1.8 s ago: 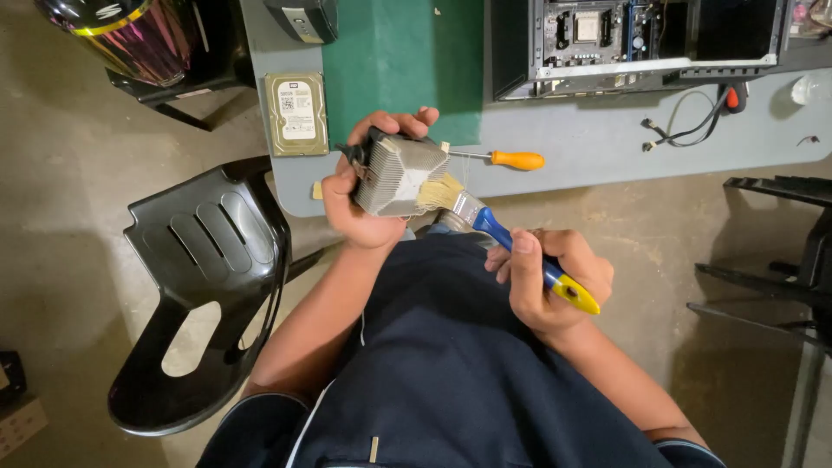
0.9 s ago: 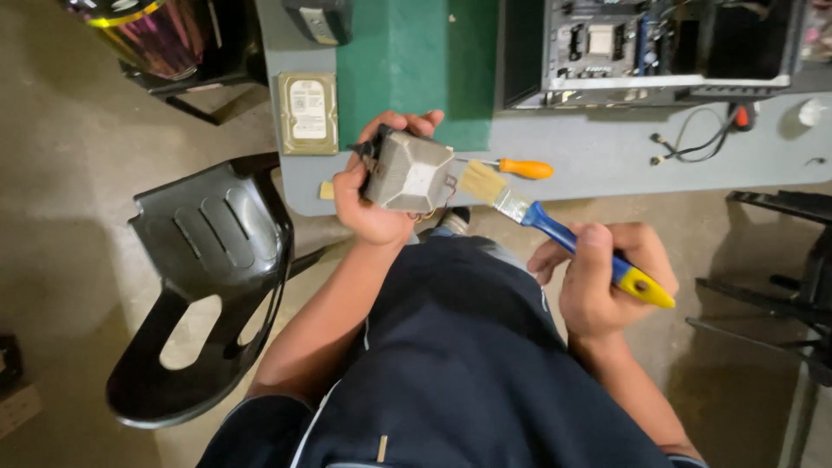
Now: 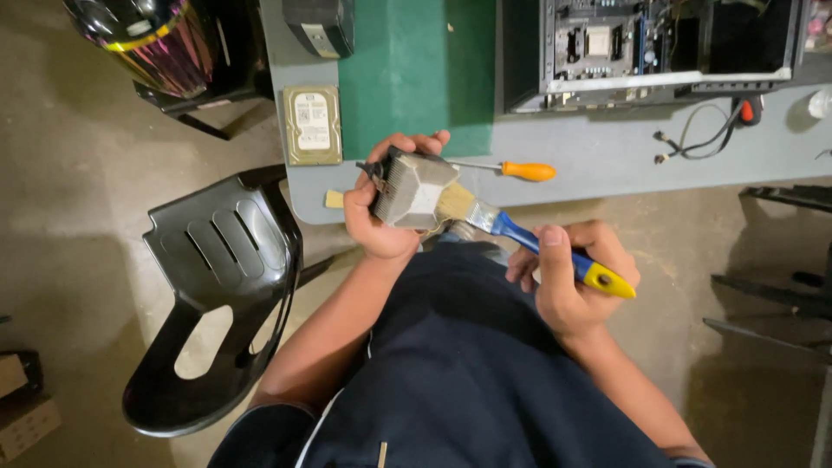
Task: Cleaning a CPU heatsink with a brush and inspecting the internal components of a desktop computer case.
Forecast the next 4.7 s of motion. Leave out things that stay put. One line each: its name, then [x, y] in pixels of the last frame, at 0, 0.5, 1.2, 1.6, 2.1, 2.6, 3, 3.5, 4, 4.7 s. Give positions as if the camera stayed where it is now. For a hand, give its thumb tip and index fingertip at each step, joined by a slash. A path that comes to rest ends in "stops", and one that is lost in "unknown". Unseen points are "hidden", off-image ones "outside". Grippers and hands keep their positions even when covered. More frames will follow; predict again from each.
CPU heatsink with fan: [413, 190] [392, 183] [421, 208] [420, 211] [417, 217] [416, 222] [415, 220] [421, 220] [433, 227] [435, 243]
larger blue and yellow paintbrush: [530, 241] [561, 240] [520, 263] [572, 206] [543, 221] [545, 225] [547, 225] [562, 230] [579, 205] [567, 186]
left hand: [368, 186]/[412, 149] [344, 177]/[384, 137] [406, 173]/[439, 162] [397, 171]/[448, 175] [399, 176]/[447, 185] [403, 178]/[448, 187] [404, 176]/[452, 190] [405, 178]/[444, 185] [417, 160]/[464, 202] [433, 198]/[474, 249]
right hand: [555, 228]/[543, 246] [599, 228]/[583, 250] [521, 261]/[531, 281] [571, 195]/[585, 219] [535, 219]/[552, 235] [548, 215]/[562, 236] [555, 212]/[573, 237] [587, 219]/[590, 239] [610, 205]/[593, 199] [588, 144]/[570, 174]

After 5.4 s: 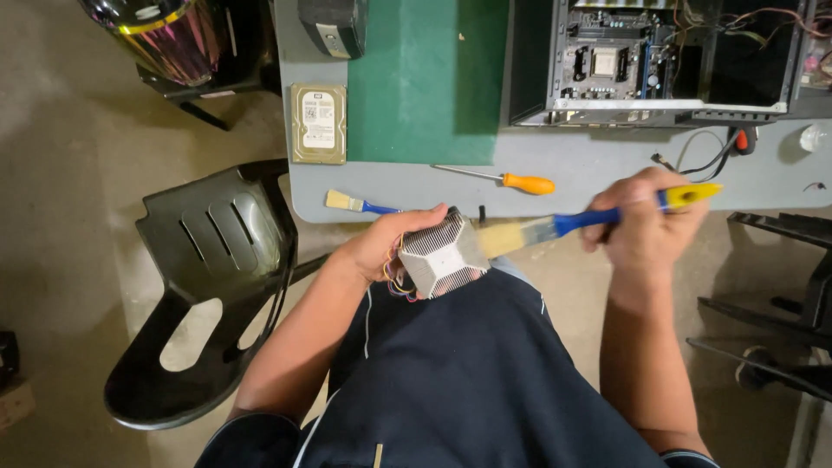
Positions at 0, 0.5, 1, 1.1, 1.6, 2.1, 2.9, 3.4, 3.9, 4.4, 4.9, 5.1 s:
CPU heatsink with fan: [442, 254] [444, 263] [452, 254] [452, 258] [466, 247] [471, 272] [481, 293] [496, 287] [493, 279] [494, 205] [482, 203] [484, 214]
larger blue and yellow paintbrush: [595, 218] [577, 237] [595, 221] [626, 215] [581, 249] [587, 177] [510, 193] [672, 203] [671, 248] [642, 293] [586, 285] [578, 310]
left hand: [445, 209]/[461, 246] [453, 220]/[471, 244] [457, 214]/[472, 248] [458, 212]/[497, 251] [460, 198]/[474, 253] [473, 218]/[508, 260] [492, 249]/[486, 271] [501, 239]/[489, 275] [498, 230]/[496, 270] [447, 204]/[488, 170] [420, 169]/[461, 168] [416, 183]/[458, 180]
right hand: [636, 179]/[607, 205] [607, 199]/[582, 222] [628, 184]/[605, 210] [684, 171]/[644, 210] [582, 236]/[572, 241] [586, 178]/[581, 162] [484, 166]/[501, 191] [639, 216]/[635, 215] [649, 260]/[638, 263] [599, 292]/[630, 289] [596, 271]/[591, 289] [581, 301]/[579, 326]

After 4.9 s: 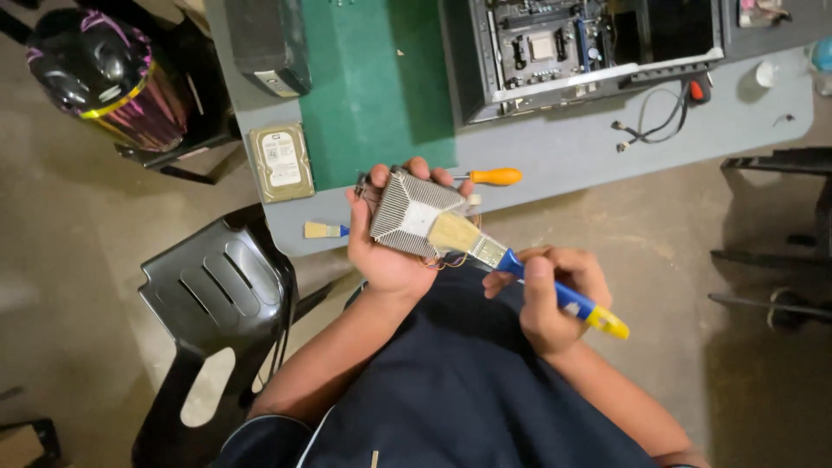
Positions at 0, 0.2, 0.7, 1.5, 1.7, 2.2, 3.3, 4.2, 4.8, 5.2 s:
CPU heatsink with fan: [416, 213] [415, 224] [417, 230] [421, 230] [422, 232] [431, 238] [382, 196] [399, 207] [404, 230] [418, 235]
larger blue and yellow paintbrush: [525, 270] [522, 297] [517, 308] [563, 288] [572, 277] [577, 274] [629, 270] [556, 315] [552, 294] [548, 298]
left hand: [350, 194]/[388, 184] [343, 208]/[383, 198] [367, 230]/[390, 218] [457, 248]/[397, 201] [460, 250]/[395, 209] [471, 257]/[404, 222] [370, 204]/[381, 158] [337, 173]/[416, 169] [333, 211]/[378, 199] [355, 223]/[395, 216]
right hand: [529, 256]/[532, 273] [520, 288]/[528, 312] [502, 299]/[516, 314] [467, 242]/[490, 230] [463, 241]/[488, 236] [476, 244]/[503, 243] [533, 214]/[540, 214] [528, 265]/[504, 256] [506, 244]/[492, 256] [494, 245]/[477, 267]

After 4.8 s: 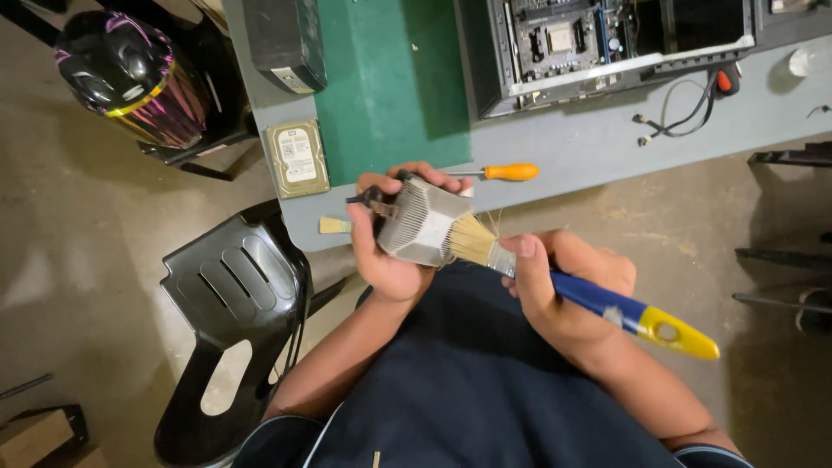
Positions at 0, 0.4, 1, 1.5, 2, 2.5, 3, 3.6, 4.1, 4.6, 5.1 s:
CPU heatsink with fan: [421, 222] [435, 227] [438, 226] [439, 223] [441, 226] [452, 234] [464, 231] stops
larger blue and yellow paintbrush: [572, 289] [568, 292] [551, 262] [588, 270] [666, 269] [614, 280] [628, 270] [584, 281] [596, 252] [616, 239] [644, 262]
left hand: [351, 203]/[395, 191] [373, 214]/[413, 208] [384, 218]/[419, 212] [389, 209]/[420, 209] [398, 170]/[453, 163] [420, 180]/[469, 183] [437, 177]/[476, 183] [439, 183]/[483, 186] [437, 177]/[482, 182] [435, 178]/[485, 184] [444, 181]/[485, 182]
right hand: [525, 237]/[510, 249] [514, 238]/[495, 260] [502, 221]/[499, 254] [531, 215]/[511, 241] [587, 275]/[601, 226] [526, 247]/[557, 263] [528, 232]/[564, 252] [507, 261]/[540, 260] [525, 219]/[573, 248] [544, 206]/[587, 243] [557, 210]/[592, 260]

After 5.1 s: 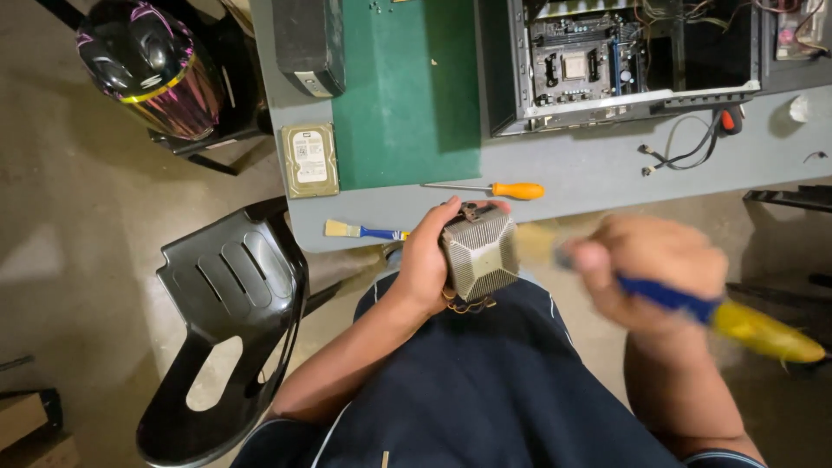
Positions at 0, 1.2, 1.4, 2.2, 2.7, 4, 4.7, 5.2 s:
CPU heatsink with fan: [480, 252] [433, 250] [395, 240] [371, 205] [357, 181] [306, 167] [272, 94] [286, 99]
larger blue and yellow paintbrush: [660, 294] [590, 201] [599, 239] [463, 195] [470, 231] [544, 208] stops
left hand: [465, 198]/[503, 202] [423, 207]/[462, 216] [376, 201]/[408, 206] [361, 168]/[363, 186] [375, 201]/[346, 150] [325, 154]/[287, 160] [292, 96]/[257, 86] [313, 106]/[268, 85]
right hand: [580, 237]/[608, 287] [555, 194]/[568, 209] [568, 234]/[569, 240] [441, 202]/[466, 214] [453, 236]/[459, 227] [522, 218]/[534, 219] stops

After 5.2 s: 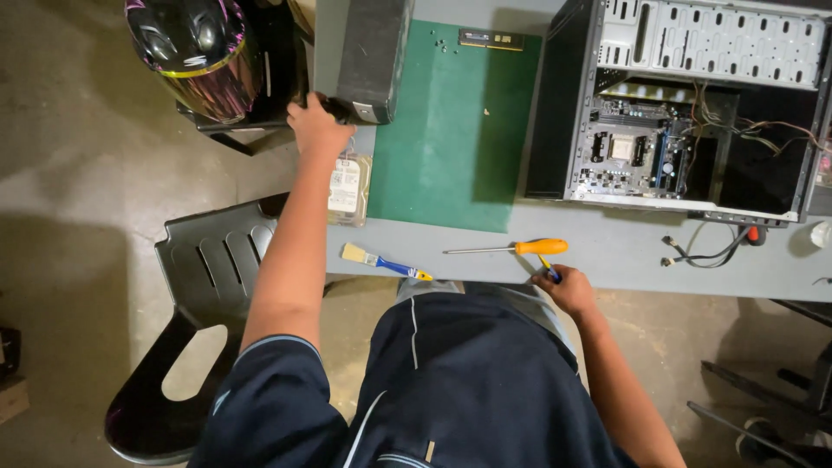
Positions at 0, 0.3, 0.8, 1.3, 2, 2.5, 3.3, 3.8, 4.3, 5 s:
CPU heatsink with fan: [328, 112] [323, 122] [334, 114] [332, 119] [335, 132] stops
larger blue and yellow paintbrush: [554, 276] [554, 273] [555, 272] [555, 271] [557, 275] [683, 268] [623, 231] [696, 220] stops
left hand: [355, 128]/[314, 98] [346, 136]/[305, 111] [358, 128]/[314, 111] [355, 136]/[309, 108] [436, 185]/[423, 150] [647, 200]/[656, 196] [644, 227]/[642, 222] [706, 176]/[661, 208] [650, 163]/[624, 184] [654, 166]/[629, 182]
right hand: [532, 281]/[545, 283] [531, 280]/[543, 280] [532, 279]/[546, 285] [531, 278]/[545, 284] [540, 272]/[544, 288] [668, 278]/[668, 266] [623, 237]/[621, 232] [753, 223]/[767, 233] [711, 203]/[752, 199] [707, 207]/[747, 201]

